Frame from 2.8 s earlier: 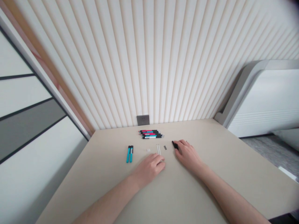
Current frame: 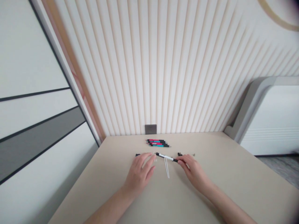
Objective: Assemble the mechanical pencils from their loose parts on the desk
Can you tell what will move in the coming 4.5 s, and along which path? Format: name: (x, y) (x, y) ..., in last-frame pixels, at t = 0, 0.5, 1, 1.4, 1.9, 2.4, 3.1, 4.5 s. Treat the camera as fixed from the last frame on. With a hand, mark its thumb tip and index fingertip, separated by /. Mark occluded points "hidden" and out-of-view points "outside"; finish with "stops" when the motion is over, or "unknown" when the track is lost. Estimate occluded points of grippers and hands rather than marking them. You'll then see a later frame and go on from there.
white pencil barrel with black clip: (164, 156) (162, 166) (160, 166) (160, 164) (159, 163) (159, 164) (160, 167) (162, 167)
black pencil grip section: (176, 161) (173, 166) (173, 166) (173, 165) (172, 164) (172, 165) (173, 168) (173, 167)
left hand: (152, 167)/(156, 158) (156, 171)/(157, 167) (152, 167)/(156, 165) (154, 169)/(155, 161) (153, 165)/(155, 161) (153, 166)/(154, 164) (155, 169)/(156, 166) (157, 171)/(157, 169)
right hand: (179, 159)/(176, 161) (176, 166)/(172, 169) (176, 164)/(178, 177) (176, 162)/(176, 174) (175, 165)/(172, 166) (175, 164)/(173, 169) (174, 165)/(178, 176) (176, 165)/(175, 173)

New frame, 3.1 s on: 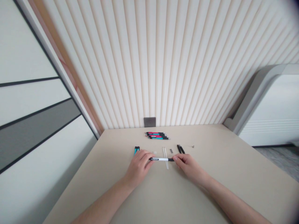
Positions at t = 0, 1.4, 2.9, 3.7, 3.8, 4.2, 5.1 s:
white pencil barrel with black clip: (159, 159) (161, 159) (159, 158) (161, 160) (161, 160) (161, 161) (157, 154)
black pencil grip section: (171, 160) (172, 159) (170, 160) (171, 160) (174, 160) (173, 161) (183, 158)
right hand: (173, 157)/(177, 166) (175, 157)/(174, 164) (173, 159)/(173, 168) (173, 160)/(172, 166) (172, 162)/(172, 164) (172, 163)/(171, 165) (178, 156)/(173, 154)

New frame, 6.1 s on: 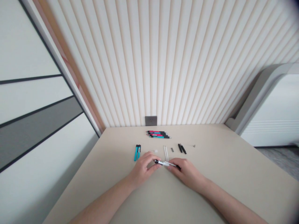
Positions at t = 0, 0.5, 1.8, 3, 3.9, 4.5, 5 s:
white pencil barrel with black clip: (162, 163) (160, 160) (133, 155) (133, 152) stops
small white end cap: hidden hidden (167, 162) (162, 166) hidden hidden hidden
left hand: (160, 165)/(161, 162) (155, 158)/(156, 158) (135, 147)/(138, 144) (163, 166)/(164, 168) (150, 155)/(152, 157) (151, 153)/(154, 151) (153, 153)/(154, 151)
right hand: (170, 167)/(171, 171) (170, 166)/(172, 173) (172, 165)/(175, 171) (167, 169)/(164, 172) (169, 166)/(169, 172) (169, 167)/(171, 173) (169, 167)/(172, 173)

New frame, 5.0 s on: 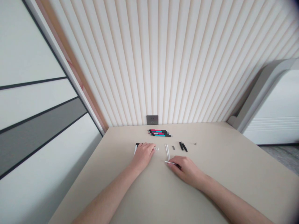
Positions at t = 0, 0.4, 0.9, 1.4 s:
thin white inner tube: (170, 162) (170, 161) (168, 162) (169, 156)
left hand: (154, 151)/(156, 149) (154, 149)/(155, 147) (164, 163)/(161, 166) (160, 160)/(158, 164)
right hand: (171, 164)/(173, 170) (172, 163)/(171, 169) (172, 165)/(166, 163) (179, 153)/(177, 155)

